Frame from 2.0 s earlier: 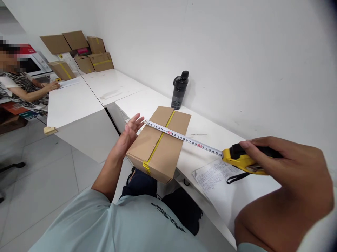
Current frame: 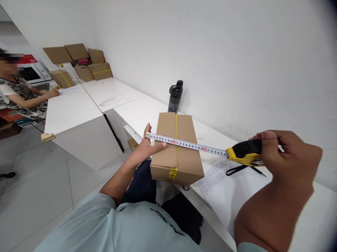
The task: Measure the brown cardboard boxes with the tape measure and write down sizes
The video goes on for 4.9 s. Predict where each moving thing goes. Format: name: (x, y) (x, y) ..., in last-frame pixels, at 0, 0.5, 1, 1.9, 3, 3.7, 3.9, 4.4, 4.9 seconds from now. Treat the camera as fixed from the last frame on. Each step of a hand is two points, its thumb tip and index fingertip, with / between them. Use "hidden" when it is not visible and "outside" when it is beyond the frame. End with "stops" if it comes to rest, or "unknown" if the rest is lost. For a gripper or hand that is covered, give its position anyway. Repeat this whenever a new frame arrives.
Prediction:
yellow and black tape measure: (249, 153) (264, 157) (271, 159) (220, 142) (223, 148) (218, 151) (218, 153) (222, 157) (222, 154)
left hand: (167, 143)/(154, 123) (167, 138)/(164, 127) (168, 136)/(169, 128) (162, 132)/(169, 127) (161, 131)/(169, 128) (161, 132)/(168, 128) stops
right hand: (267, 137)/(259, 138) (282, 140)/(276, 139) (294, 143)/(288, 138) (229, 132)/(221, 135) (213, 145)/(215, 144) (217, 141)/(219, 150) (212, 144)/(211, 147) (218, 148)/(213, 141) outside

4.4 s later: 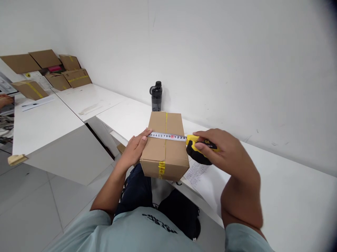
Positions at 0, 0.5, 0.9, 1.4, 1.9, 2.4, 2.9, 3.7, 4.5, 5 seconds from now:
brown cardboard box with yellow tape: (165, 146) (164, 142) stops
yellow and black tape measure: (201, 149) (203, 146) (201, 145) (197, 144) (197, 142) (198, 143) (197, 143) (198, 143) stops
red and black pen: (232, 154) (232, 154) (232, 154) (233, 142) (288, 142) (259, 143) (258, 142) stops
right hand: (195, 142)/(191, 136) (335, 136)/(291, 119) (226, 150)/(236, 143) (230, 150)/(230, 144) (241, 144)/(242, 141) (227, 143)/(225, 144) stops

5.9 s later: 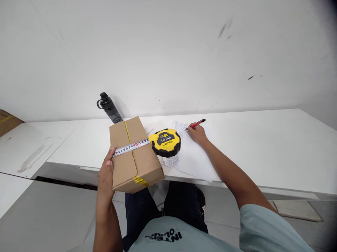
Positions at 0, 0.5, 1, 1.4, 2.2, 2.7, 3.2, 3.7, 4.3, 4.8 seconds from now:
yellow and black tape measure: (166, 142) (166, 142) (166, 142) (166, 142) (166, 142) (166, 142) (166, 143) (167, 143) (171, 141) (170, 131)
red and black pen: (196, 124) (196, 123) (196, 124) (196, 124) (197, 124) (197, 123) (194, 126) (185, 131) hidden hidden
left hand: (110, 159)/(114, 149) (109, 159)/(114, 149) (109, 159)/(114, 149) (109, 159)/(114, 149) (109, 160)/(114, 150) (109, 161)/(113, 150) (109, 160)/(113, 150) (110, 161)/(117, 149) (119, 154)/(123, 141) (120, 152)/(124, 140)
right hand: (188, 128)/(188, 129) (189, 128)/(189, 129) (188, 128)/(189, 128) (188, 129)/(189, 129) (189, 128)/(190, 128) (190, 128)/(191, 128) (188, 128)/(187, 128) (188, 131)/(189, 122) (173, 150)/(175, 128) (172, 130)/(175, 124)

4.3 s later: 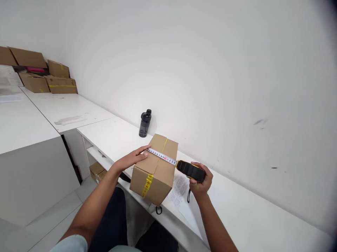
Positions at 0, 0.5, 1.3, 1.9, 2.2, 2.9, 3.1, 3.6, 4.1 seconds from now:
brown cardboard box with yellow tape: (155, 168) (157, 166) (162, 167) (174, 177) (179, 180) (180, 181) (181, 179) stops
yellow and black tape measure: (191, 171) (193, 163) (205, 184) (210, 166) (208, 159) (213, 177) (217, 184) (249, 214) (261, 227)
left hand: (149, 153)/(152, 146) (149, 153)/(152, 146) (155, 158)/(158, 144) (170, 171)/(166, 161) (200, 187)/(180, 172) (186, 161)/(181, 149) (186, 161)/(181, 149) (187, 161)/(187, 149) (188, 162)/(188, 154)
right hand: (190, 179)/(199, 163) (198, 163)/(199, 160) (222, 196)/(222, 187) (205, 164)/(219, 166) (200, 157)/(217, 158) (204, 174)/(223, 172) (207, 182)/(228, 178) (237, 212)/(270, 213) (245, 223)/(282, 227)

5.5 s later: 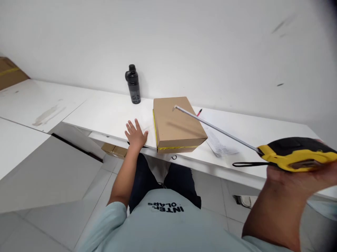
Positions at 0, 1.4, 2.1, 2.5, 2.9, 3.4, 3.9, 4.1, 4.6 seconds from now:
brown cardboard box with yellow tape: (177, 125) (177, 125) (177, 124) (177, 124) (167, 122) stops
yellow and black tape measure: (295, 155) (251, 124) (224, 124) (219, 123) (182, 112) (173, 112) stops
red and black pen: (199, 113) (199, 113) (199, 113) (199, 113) (199, 113) (199, 113) (199, 113) (213, 117) (228, 109)
white sheet of paper with handwriting: (219, 142) (219, 142) (219, 142) (219, 142) (219, 142) (219, 142) (208, 146) (206, 144) (206, 144)
left hand: (147, 131)/(135, 121) (170, 144)/(164, 138) (167, 144)/(162, 138) (166, 141)/(159, 136) (136, 134)/(135, 135) (136, 142)/(134, 141) (131, 142)/(128, 141) (132, 142)/(129, 140) (130, 146)/(128, 142)
right hand: outside/(308, 147) (285, 108)/(259, 112) (250, 113)/(227, 113) (238, 112)/(225, 111) (189, 96)/(183, 103) (201, 107)/(198, 102) (199, 128)/(198, 124) (201, 125)/(198, 116) (204, 114)/(204, 112)

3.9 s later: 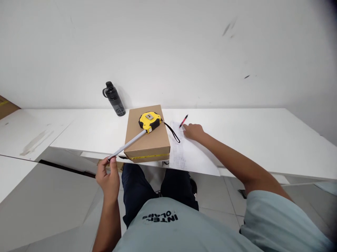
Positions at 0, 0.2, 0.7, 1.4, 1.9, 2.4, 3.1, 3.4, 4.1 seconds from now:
red and black pen: (183, 121) (186, 121) (191, 113) (197, 120) stops
left hand: (112, 158)/(111, 157) (113, 158)/(111, 156) (111, 162)/(110, 159) (146, 173)/(140, 157) (174, 176)/(171, 145) (175, 175)/(170, 151) (181, 175)/(170, 153) (182, 174)/(167, 153) (183, 176)/(168, 153)
right hand: (185, 130)/(184, 126) (187, 127)/(183, 119) (186, 117)/(187, 114) (182, 121)/(185, 128) (181, 123)/(185, 129) (182, 123)/(186, 129) stops

